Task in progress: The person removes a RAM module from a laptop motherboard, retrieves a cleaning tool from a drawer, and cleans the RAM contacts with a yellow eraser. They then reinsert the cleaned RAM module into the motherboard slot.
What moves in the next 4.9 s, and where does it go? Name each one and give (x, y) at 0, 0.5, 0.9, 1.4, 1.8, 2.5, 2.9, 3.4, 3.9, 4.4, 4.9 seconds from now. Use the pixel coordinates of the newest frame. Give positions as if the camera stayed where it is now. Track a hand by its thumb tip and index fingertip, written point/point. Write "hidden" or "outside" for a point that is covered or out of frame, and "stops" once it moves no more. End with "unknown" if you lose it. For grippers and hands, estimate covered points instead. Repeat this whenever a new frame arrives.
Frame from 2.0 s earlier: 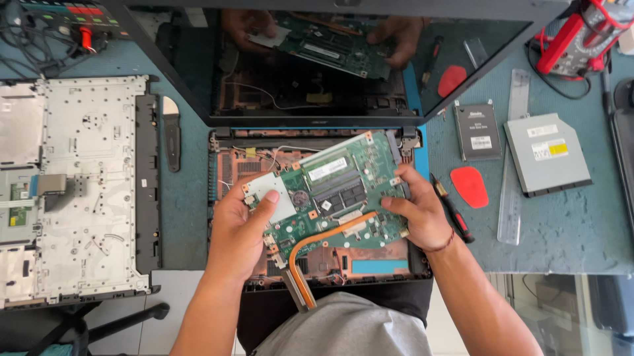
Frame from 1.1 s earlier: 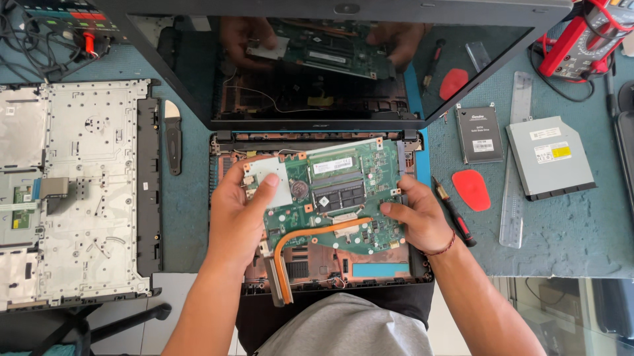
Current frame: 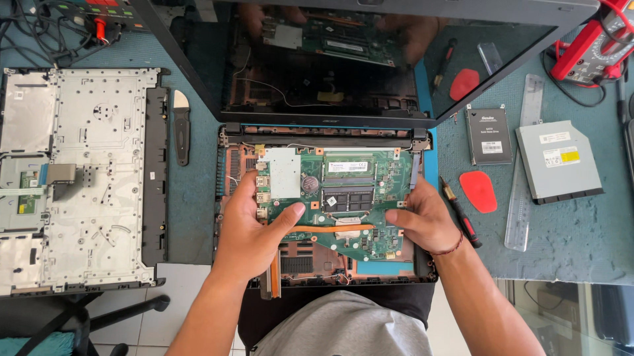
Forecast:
green RAM module: (349, 167) (349, 167) (349, 167) (349, 167) (349, 167) (349, 167) (349, 167) (349, 167) (364, 158) (350, 160) (342, 163)
left hand: (300, 208)/(281, 172) (309, 205)/(270, 170) (324, 197)/(258, 144) (323, 199)/(266, 147) (325, 161)/(298, 146) (323, 159)/(303, 145) (325, 159)/(314, 138) (339, 163)/(342, 154) (338, 163)/(336, 154) (332, 154)/(337, 152) (328, 152)/(334, 151)
right hand: (378, 211)/(380, 180) (366, 200)/(385, 157) (369, 198)/(396, 155) (371, 199)/(406, 155) (374, 164)/(393, 149) (372, 162)/(387, 153) (374, 158)/(387, 151) (374, 159)/(386, 152) (376, 160)/(386, 145) (355, 156)/(351, 154) (351, 155)/(348, 153)

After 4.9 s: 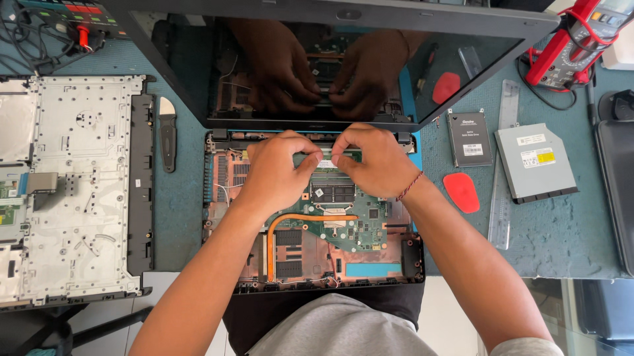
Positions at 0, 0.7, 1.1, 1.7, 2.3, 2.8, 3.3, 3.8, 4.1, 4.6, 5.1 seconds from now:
green RAM module: (328, 163) (331, 162) (333, 159) (333, 157) (364, 252) (382, 284) (394, 257) (404, 270) (411, 281) (427, 293) (417, 293)
cream wooden drawer: hidden hidden hidden hidden hidden hidden hidden hidden hidden (489, 272) (519, 313)
left hand: (316, 155)/(322, 154) (315, 156)/(321, 156) (316, 152)/(320, 145) (317, 156)/(318, 152) (367, 257)/(379, 239) (381, 284)/(379, 285) (386, 258)/(387, 247) (403, 278)/(404, 243) (410, 286)/(406, 263) (428, 296)/(426, 274) (418, 296)/(417, 274)
right hand: (339, 158)/(335, 156) (346, 151)/(345, 155) (347, 150)/(344, 153) (350, 149)/(347, 150) (378, 242)/(380, 247) (391, 279)/(389, 277) (439, 269)/(424, 249) (452, 280)/(452, 302) (475, 275)/(464, 261) (485, 272)/(466, 259) (503, 338)/(485, 314)

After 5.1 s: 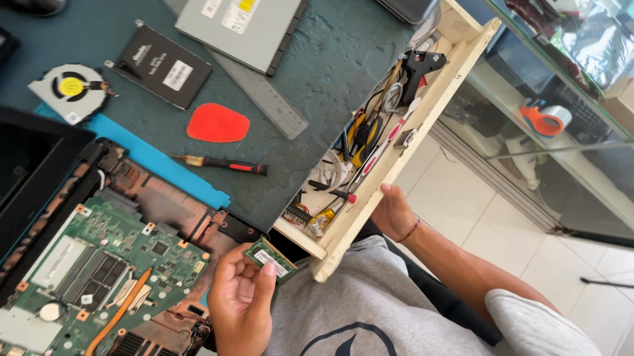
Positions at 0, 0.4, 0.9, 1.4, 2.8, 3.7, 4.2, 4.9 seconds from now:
green RAM module: (270, 260) (245, 263) (243, 261) (244, 260) (212, 282) stops
thin white tape roll: hidden (341, 180) (341, 180) (341, 180) (372, 175) (328, 172) stops
left hand: (268, 266)/(255, 246) (243, 268)/(226, 248) (241, 266)/(226, 247) (241, 265)/(229, 246) (209, 290)/(190, 270) stops
right hand: (383, 185)/(364, 176) (395, 197)/(374, 187) (386, 198)/(377, 192) (398, 206)/(386, 199) (387, 171)/(386, 162) (409, 165)/(401, 163) (417, 163)/(396, 153) (412, 166)/(392, 158)

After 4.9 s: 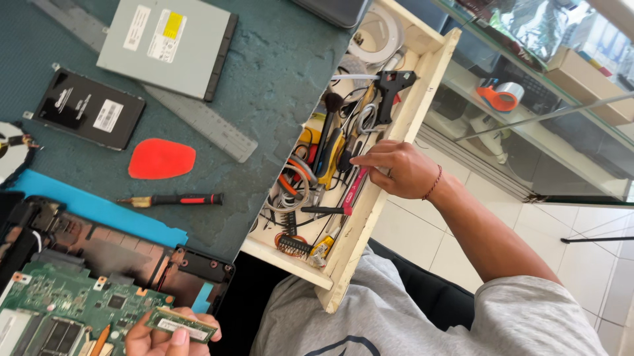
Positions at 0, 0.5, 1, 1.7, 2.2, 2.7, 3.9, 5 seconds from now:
green RAM module: (182, 325) (184, 325) (184, 324) (186, 326) (172, 348) (171, 340) (302, 284) (294, 272)
cream wooden drawer: (349, 158) (349, 158) (349, 158) (349, 158) (349, 158) (354, 165) (365, 167) (365, 167)
thin white tape roll: (288, 188) (288, 188) (288, 188) (301, 197) (323, 207) (346, 217) stops
left hand: (180, 332)/(155, 314) (181, 331)/(156, 315) (182, 329)/(162, 313) (184, 335)/(162, 315) outside/(144, 340) (169, 349)/(144, 335) (302, 290)/(301, 270) (292, 276)/(294, 261)
right hand: (371, 167)/(351, 162) (426, 115)/(410, 110) (334, 166)/(325, 152) (320, 216)/(317, 204) (340, 208)/(324, 193) (346, 257)/(362, 256) (333, 260)/(333, 246) (371, 197)/(372, 187)

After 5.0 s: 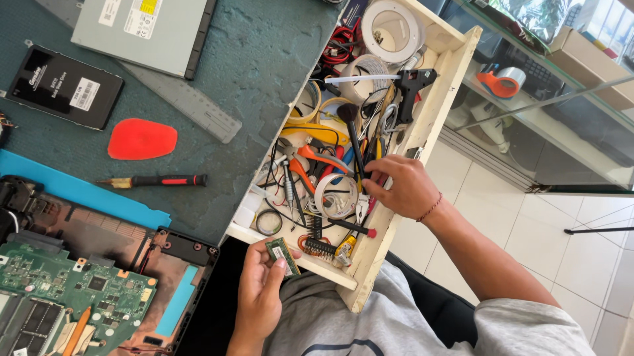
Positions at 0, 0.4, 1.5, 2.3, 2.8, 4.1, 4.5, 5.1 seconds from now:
green RAM module: (282, 257) (279, 260) (258, 275) (255, 269) (257, 259) (231, 325) (223, 327) outside
cream wooden drawer: (357, 146) (357, 146) (357, 146) (357, 146) (357, 146) (321, 140) (307, 132) (306, 130)
thin white tape roll: (337, 196) (343, 196) (323, 164) (323, 164) (323, 164) hidden hidden hidden
small yellow eraser: hidden hidden hidden (281, 202) hidden hidden (327, 154) hidden
left hand: (280, 261)/(283, 246) (276, 262)/(276, 249) (254, 279)/(251, 262) (252, 271)/(249, 256) (255, 262)/(252, 247) (229, 330)/(218, 315) (223, 335)/(207, 322) outside/(136, 349)
right hand: (363, 181)/(364, 172) (358, 182)/(361, 188) (243, 230)/(260, 219) (275, 206)/(277, 205) (283, 220)/(296, 233) (335, 156)/(339, 168) (312, 145)/(319, 158) (298, 153)/(302, 152)

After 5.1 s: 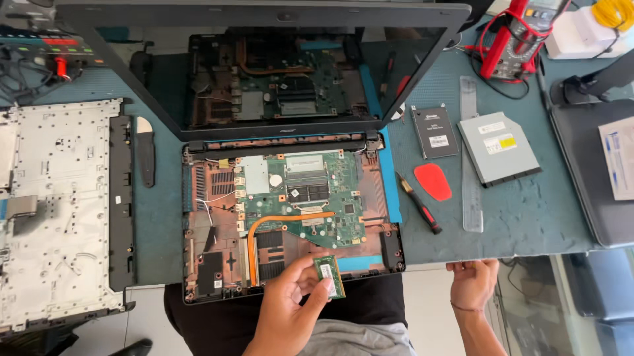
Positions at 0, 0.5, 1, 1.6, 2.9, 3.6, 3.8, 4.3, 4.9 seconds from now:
green RAM module: (329, 277) (326, 269) (320, 238) (333, 226) (313, 225) (326, 237) (328, 238) (335, 242) (336, 243)
small yellow eraser: hidden hidden (441, 240) (380, 262) (356, 252) stops
left hand: (329, 280)/(329, 255) (326, 276)/(322, 241) (321, 245)/(318, 213) (335, 234)/(326, 207) (322, 237)/(302, 206) (334, 246)/(329, 232) (335, 246)/(331, 235) (341, 248)/(336, 237) (342, 248)/(338, 235)
right hand: (470, 265)/(476, 268) (445, 262)/(438, 261) (437, 250)/(436, 231) (371, 272)/(390, 255) (351, 258)/(360, 238) (349, 255)/(362, 258) stops

